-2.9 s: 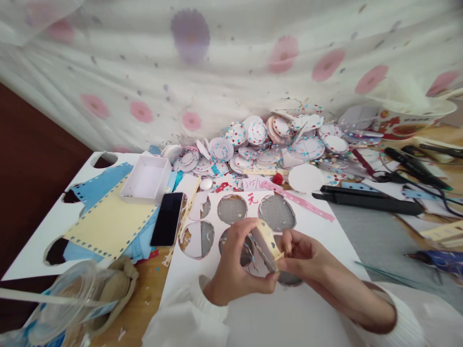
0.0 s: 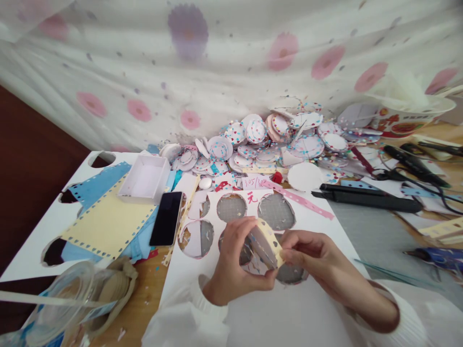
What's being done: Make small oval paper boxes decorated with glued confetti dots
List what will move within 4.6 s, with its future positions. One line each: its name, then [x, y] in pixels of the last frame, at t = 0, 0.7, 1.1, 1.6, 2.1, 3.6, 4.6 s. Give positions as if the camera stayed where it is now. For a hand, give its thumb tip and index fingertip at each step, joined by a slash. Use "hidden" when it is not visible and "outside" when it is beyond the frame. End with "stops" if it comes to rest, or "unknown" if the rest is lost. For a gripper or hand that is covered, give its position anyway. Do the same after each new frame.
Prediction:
right hand: [281, 252]/[286, 261] [279, 251]/[282, 260] [281, 247]/[280, 252] [287, 251]/[279, 245] [293, 256]/[291, 259] [282, 244]/[302, 246] [279, 247]/[285, 257]

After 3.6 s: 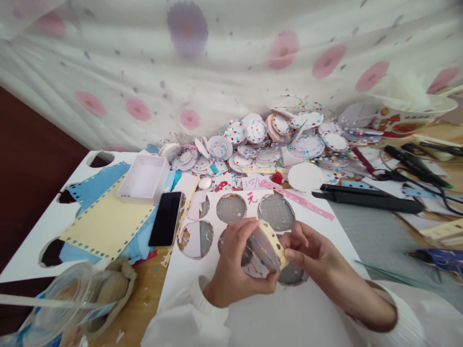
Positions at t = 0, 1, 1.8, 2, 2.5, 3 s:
oval paper box with confetti dots: [265, 247] [263, 244] [264, 246] [264, 246] [247, 236] [249, 237]
left hand: [271, 270]/[260, 224] [270, 266]/[255, 223] [270, 268]/[257, 225] [270, 268]/[257, 223] [256, 252]/[235, 201] [200, 278]/[190, 296]
right hand: [283, 245]/[303, 247] [280, 249]/[286, 259] [280, 252]/[287, 252] [281, 251]/[286, 251] [303, 220]/[306, 227] [296, 224]/[297, 225]

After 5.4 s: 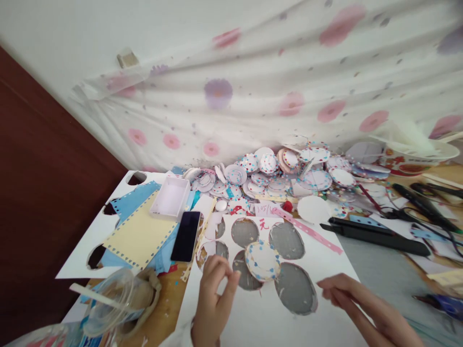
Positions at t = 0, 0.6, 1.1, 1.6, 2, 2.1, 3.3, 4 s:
oval paper box with confetti dots: [263, 260] [271, 273] [274, 278] [274, 282] [275, 283] [275, 283] [280, 288] [277, 287]
left hand: [237, 273]/[236, 283] [276, 291]/[263, 252] [252, 263]/[254, 269] [258, 263]/[260, 275] [261, 273]/[262, 283] [260, 272]/[261, 282] [295, 316]/[271, 261] [285, 304]/[270, 261]
right hand: [331, 295]/[318, 288] [293, 276]/[286, 272] [289, 267]/[288, 268] [283, 269]/[287, 274] [284, 269]/[289, 276] [285, 269]/[289, 278] [296, 281]/[292, 281] [292, 280]/[287, 273]

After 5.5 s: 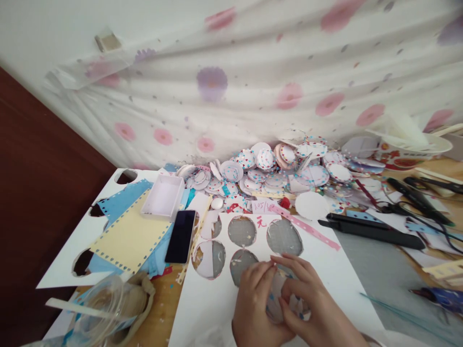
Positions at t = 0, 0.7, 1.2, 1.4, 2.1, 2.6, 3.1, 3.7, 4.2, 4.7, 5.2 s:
oval paper box with confetti dots: [281, 294] [283, 298] [283, 301] [283, 302] [280, 305] [277, 289] [277, 290] [278, 286] [277, 286] [275, 283] [275, 282]
left hand: [286, 314]/[279, 269] [288, 324]/[283, 273] [290, 324]/[287, 274] [291, 323]/[291, 276] [289, 319]/[289, 275] [290, 312]/[271, 262] [298, 320]/[266, 256] [271, 292]/[274, 291] [274, 288]/[277, 290] [275, 284]/[280, 283] [271, 289]/[277, 288]
right hand: [286, 298]/[283, 306] [294, 302]/[288, 311] [303, 310]/[291, 314] [299, 308]/[279, 301] [296, 306]/[276, 302] [299, 276]/[298, 285] [289, 280]/[290, 289] [290, 287]/[290, 292] [289, 288]/[286, 289] [288, 285]/[281, 283] [292, 284]/[286, 284]

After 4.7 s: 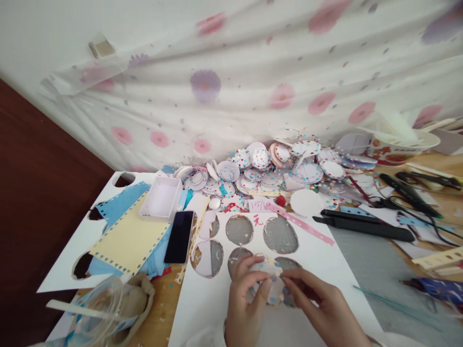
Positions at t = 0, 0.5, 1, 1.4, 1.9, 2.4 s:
left hand: [270, 280]/[275, 279] [266, 285]/[272, 283] [253, 273]/[258, 271] [258, 279]/[265, 271] [260, 274]/[265, 273] [242, 260]/[245, 261]

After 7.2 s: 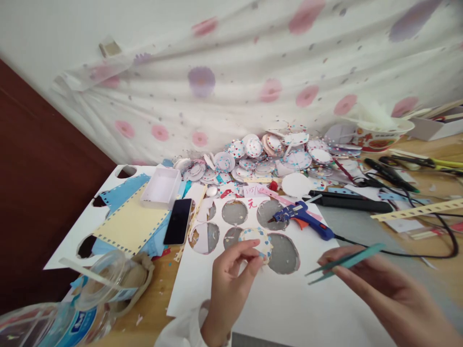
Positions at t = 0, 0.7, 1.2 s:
teal tweezers: [347, 262] [311, 255] [307, 250]
left hand: [261, 258]/[260, 245] [277, 280]/[275, 259] [275, 282]/[272, 254]
right hand: [332, 265]/[327, 262] [304, 252]/[302, 251] [296, 245]/[298, 252]

